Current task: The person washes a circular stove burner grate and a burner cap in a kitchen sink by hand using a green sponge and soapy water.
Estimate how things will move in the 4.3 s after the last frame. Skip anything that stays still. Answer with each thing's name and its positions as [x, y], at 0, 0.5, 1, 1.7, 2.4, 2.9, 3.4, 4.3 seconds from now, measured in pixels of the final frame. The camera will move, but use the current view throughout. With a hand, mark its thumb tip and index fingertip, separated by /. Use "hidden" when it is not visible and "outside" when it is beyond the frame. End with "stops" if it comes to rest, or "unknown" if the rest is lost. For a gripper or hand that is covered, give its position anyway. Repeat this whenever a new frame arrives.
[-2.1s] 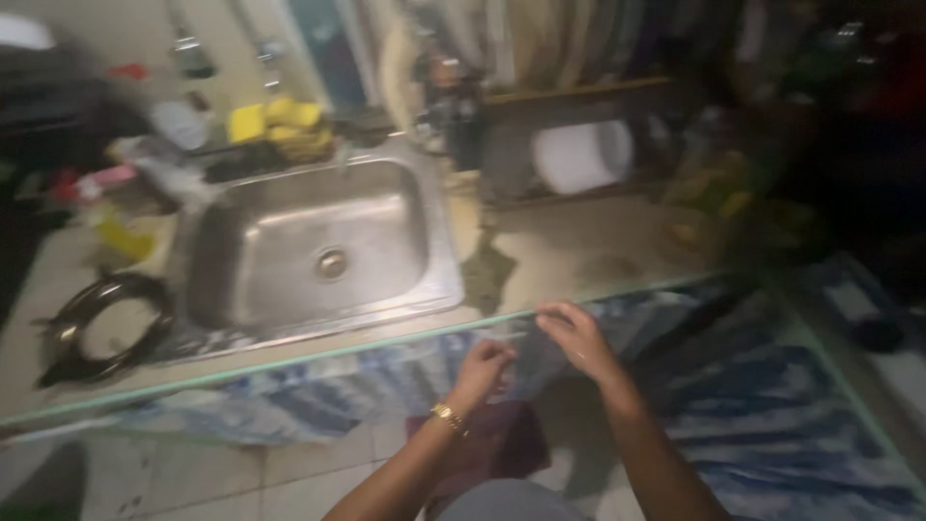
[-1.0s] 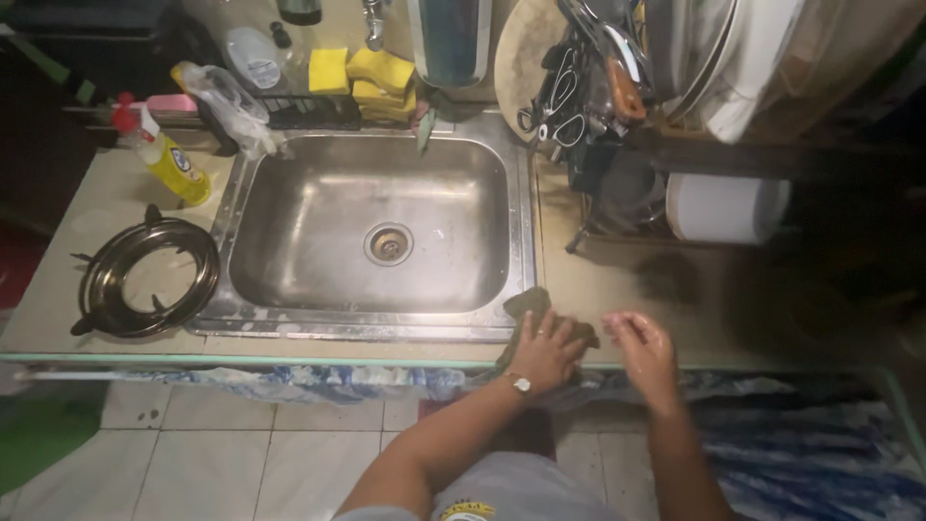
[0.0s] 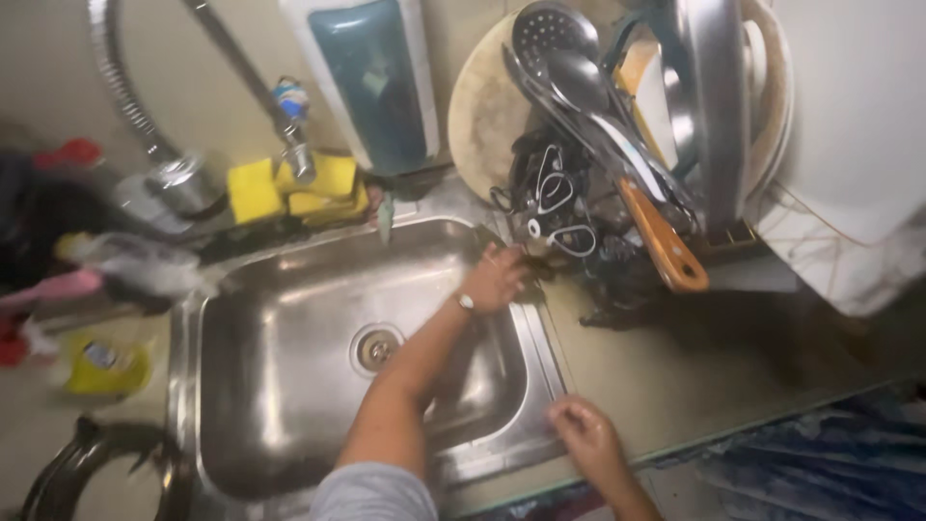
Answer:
dark green cloth: [518, 263] [465, 210] [534, 429] [435, 460] outside outside [137, 429] [89, 477]
black pronged burner grate: [94, 478] [94, 478] [94, 478] [94, 478] [120, 501] [269, 402] [403, 348] [354, 366]
round metal burner ring: [98, 482] [98, 482] [98, 482] [98, 482] [124, 502] [267, 406] [403, 353] [351, 371]
left hand: [520, 287]/[528, 267] [485, 235]/[494, 213] [558, 470]/[562, 433] [466, 509]/[462, 476] outside/[311, 520] outside [115, 451]/[110, 433] [69, 500]/[51, 475]
right hand: [557, 414]/[553, 415] [551, 412]/[546, 411] [555, 391]/[547, 392] [476, 418]/[472, 415] [192, 458]/[216, 447] [340, 369]/[332, 358] [443, 346]/[448, 342] [163, 363]/[185, 327]

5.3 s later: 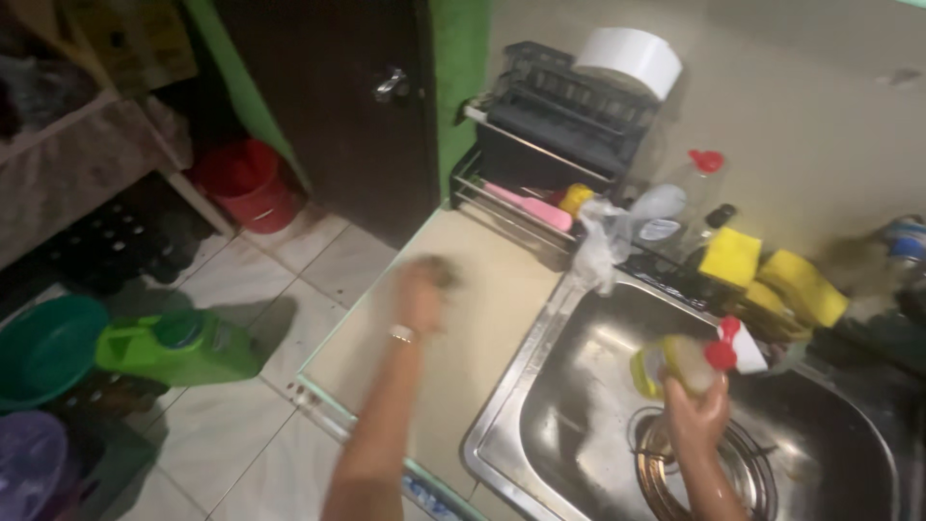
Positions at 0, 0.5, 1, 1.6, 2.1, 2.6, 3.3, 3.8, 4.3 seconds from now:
dark green cloth: [435, 275] [549, 279] [513, 369] [554, 368] [501, 373] [558, 363] [752, 385] [735, 389] [757, 411]
yellow dish soap bottle with red cap: [680, 366] [676, 419] [678, 435] [675, 432] [541, 275] [532, 275] stops
left hand: [452, 319]/[453, 283] [549, 307]/[564, 290] [528, 402]/[519, 356] [558, 382]/[571, 359] [515, 411]/[505, 369] [572, 380]/[574, 370] [786, 354]/[783, 350] [751, 318]/[749, 311] [756, 381]/[748, 369]
right hand: [670, 375]/[699, 357] [674, 433]/[692, 414] [676, 446]/[694, 427] [681, 448]/[700, 427] [536, 278]/[556, 249] [619, 308]/[630, 302] [810, 357]/[826, 341] [759, 387]/[761, 376] [788, 374]/[771, 373]

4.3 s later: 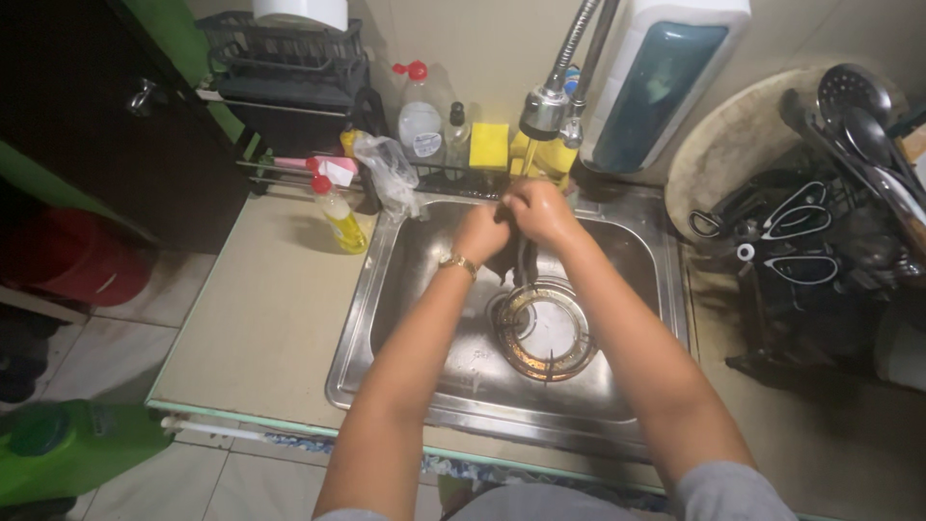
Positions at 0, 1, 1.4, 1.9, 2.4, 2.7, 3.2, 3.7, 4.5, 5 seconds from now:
dark green cloth: [514, 243] [504, 253] [445, 270] [450, 267] [483, 254] [501, 249] [505, 224] [488, 267] [473, 274] [577, 253]
left hand: [509, 222]/[507, 217] [499, 270]/[493, 232] [465, 295]/[465, 286] [470, 298]/[461, 300] [483, 269]/[471, 256] [487, 213]/[487, 212] [494, 239]/[491, 216] [487, 275]/[484, 253] [487, 303]/[480, 306] [513, 292]/[493, 277]
right hand: [511, 205]/[504, 210] [530, 229]/[508, 226] [439, 272]/[430, 258] [439, 254]/[441, 267] [471, 235]/[478, 229] [498, 216]/[493, 205] [529, 201]/[523, 193] [487, 250]/[488, 234] [462, 261]/[461, 272] [615, 233]/[595, 235]

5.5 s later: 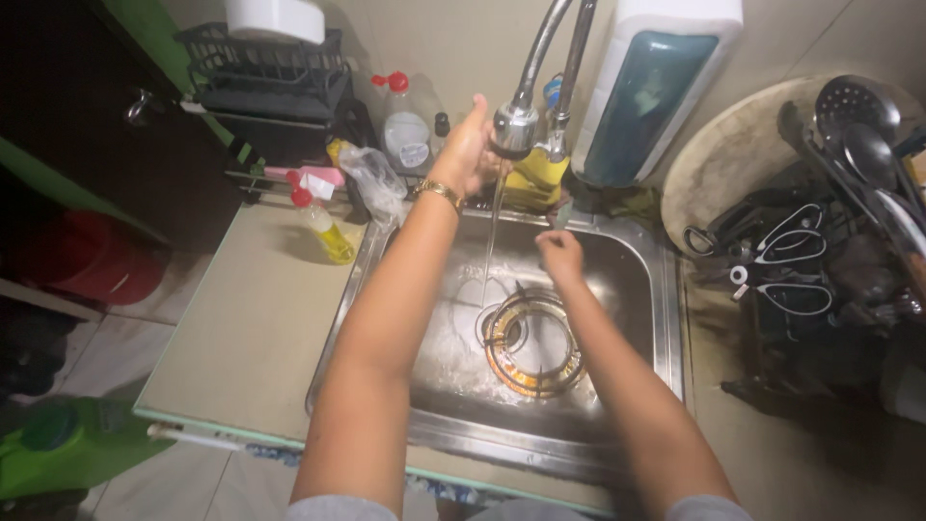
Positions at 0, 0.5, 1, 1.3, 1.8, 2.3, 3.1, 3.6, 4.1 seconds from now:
black pronged burner grate: [537, 342] [537, 342] [537, 342] [537, 342] [537, 342] [537, 342] [533, 337] [533, 334] [548, 319]
yellow and green sponge: hidden [543, 179] [550, 194] [550, 210] [528, 176] [536, 184] [573, 300] [593, 341] [575, 338]
left hand: [473, 105]/[516, 132] [470, 134]/[501, 143] [458, 105]/[516, 131] [473, 89]/[521, 120] [476, 86]/[490, 99] [477, 86]/[518, 104] [494, 317]/[484, 316] [509, 332]/[482, 332] [518, 321]/[523, 319]
right hand: [541, 238]/[545, 236] [537, 169]/[550, 167] [574, 182]/[562, 172] [581, 202]/[560, 185] [523, 179]/[530, 159] [521, 191]/[551, 161] [604, 279]/[584, 290] [632, 331]/[599, 314] [597, 323]/[578, 315]

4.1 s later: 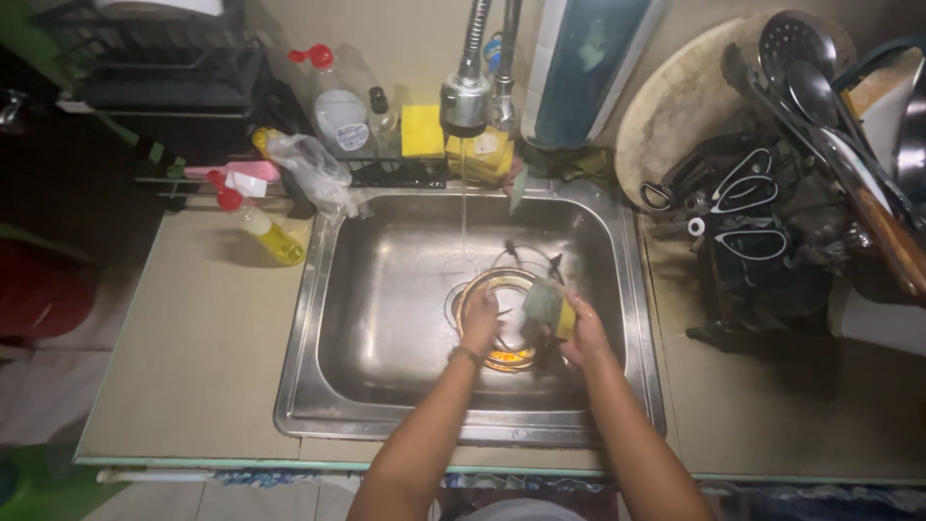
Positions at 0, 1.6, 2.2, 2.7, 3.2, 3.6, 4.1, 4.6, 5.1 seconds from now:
black pronged burner grate: [521, 294] [411, 328] [415, 339] [420, 328] [424, 317] [426, 317] [415, 323] [411, 339] [453, 338]
yellow and green sponge: [550, 310] [414, 268] [454, 292] [489, 160] [487, 160] [480, 155] [443, 279] [474, 279] [502, 280]
left hand: [492, 299]/[497, 296] [387, 287]/[389, 286] [425, 302]/[406, 304] [389, 319]/[390, 331] [392, 313]/[395, 324] [390, 320]/[393, 331] [406, 302]/[404, 302] [426, 310]/[415, 299] [431, 327]/[426, 335]
right hand: [571, 292]/[550, 285] [417, 279]/[416, 264] [449, 259]/[457, 270] [476, 167]/[485, 138] [477, 156]/[478, 138] [473, 138]/[482, 122] [447, 260]/[439, 254] [440, 303]/[443, 299] [515, 247]/[500, 256]

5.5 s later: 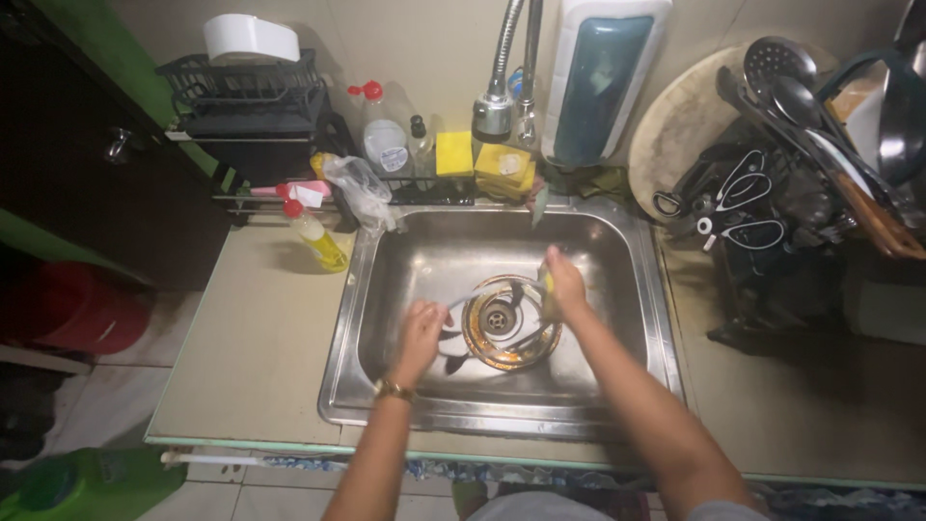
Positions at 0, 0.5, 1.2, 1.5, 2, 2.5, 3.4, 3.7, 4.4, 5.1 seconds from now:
black pronged burner grate: [495, 324] [493, 317] [487, 329] [479, 331] [464, 322] [466, 330] [478, 319] [481, 325] [476, 337] [462, 328]
yellow and green sponge: [547, 284] [525, 281] [528, 300] [539, 305] [494, 304] [518, 325] [507, 290] [507, 310] [494, 317] [484, 309]
left hand: [441, 310]/[447, 325] [469, 295]/[462, 320] [449, 303]/[446, 329] [420, 312]/[424, 329] [416, 301]/[421, 327] [421, 314]/[426, 315] [474, 315]/[440, 341] [476, 312]/[442, 342] [477, 332]/[436, 352] [471, 301]/[457, 333]
right hand: [556, 250]/[543, 267] [526, 235]/[522, 262] [537, 269]/[526, 285] [544, 270]/[532, 285] [497, 291]/[492, 293] [511, 277]/[507, 308] [541, 232]/[524, 256] [505, 258]/[503, 271] [493, 304]/[495, 300] [487, 259]/[478, 279]

